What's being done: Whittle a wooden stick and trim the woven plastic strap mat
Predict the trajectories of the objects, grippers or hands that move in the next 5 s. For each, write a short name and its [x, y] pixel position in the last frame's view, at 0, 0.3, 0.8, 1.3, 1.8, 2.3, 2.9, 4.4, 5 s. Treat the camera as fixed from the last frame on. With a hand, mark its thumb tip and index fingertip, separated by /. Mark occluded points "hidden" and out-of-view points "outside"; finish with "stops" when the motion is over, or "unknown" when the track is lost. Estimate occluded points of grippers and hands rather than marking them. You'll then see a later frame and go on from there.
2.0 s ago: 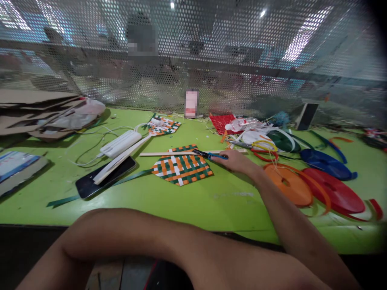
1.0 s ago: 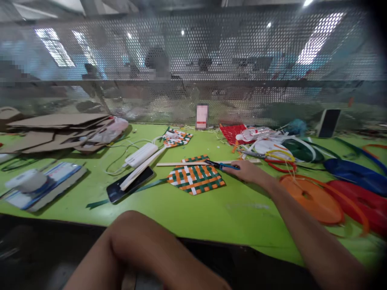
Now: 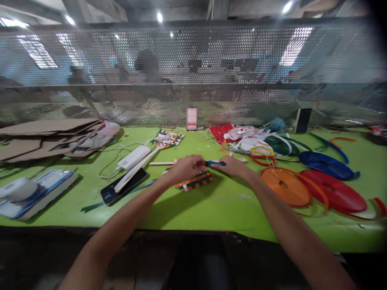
pale wooden stick: [169, 163] [189, 161] [194, 160] [190, 141] [198, 145] [193, 158] [191, 161] [192, 162] [190, 158]
blue and black utility knife: [215, 164] [213, 161] [208, 153] [223, 138] [219, 148] [210, 156] [211, 161] [212, 164] [214, 151]
left hand: [197, 167]/[196, 164] [181, 161]/[178, 160] [183, 160]/[180, 162] [176, 148]/[171, 154] [181, 151]/[176, 159] [182, 158]/[177, 164] [183, 162]/[177, 167] [183, 163]/[181, 166] [184, 159]/[179, 163]
right hand: [211, 166]/[221, 170] [212, 164]/[220, 168] [212, 159]/[215, 157] [221, 150]/[223, 150] [217, 152]/[221, 151] [212, 159]/[214, 161] [213, 164]/[217, 168] [213, 166]/[218, 172] [216, 157]/[220, 159]

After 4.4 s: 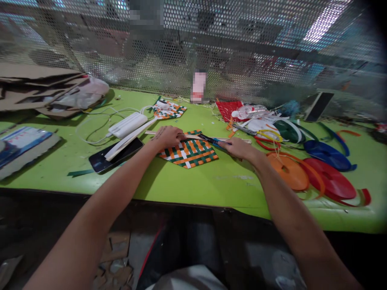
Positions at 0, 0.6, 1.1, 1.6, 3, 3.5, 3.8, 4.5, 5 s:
pale wooden stick: [195, 137] [194, 132] [209, 111] [220, 113] [219, 106] [218, 100] [212, 101] [208, 117] [206, 123]
blue and black utility knife: [215, 141] [221, 127] [219, 126] [214, 130] [226, 133] [220, 140] [219, 142] [215, 144] [213, 146]
left hand: [184, 137]/[182, 140] [186, 133]/[180, 136] [190, 125]/[185, 134] [195, 129]/[190, 137] [193, 127]/[190, 136] [196, 128]/[194, 134] [201, 131]/[197, 137] [204, 137]/[203, 143] [203, 138]/[202, 143]
right hand: [217, 143]/[220, 150] [223, 133]/[225, 136] [219, 132]/[224, 132] [215, 137]/[218, 133] [220, 130]/[221, 137] [219, 128]/[216, 137] [218, 128]/[214, 139] [214, 129]/[210, 141] [212, 130]/[208, 143]

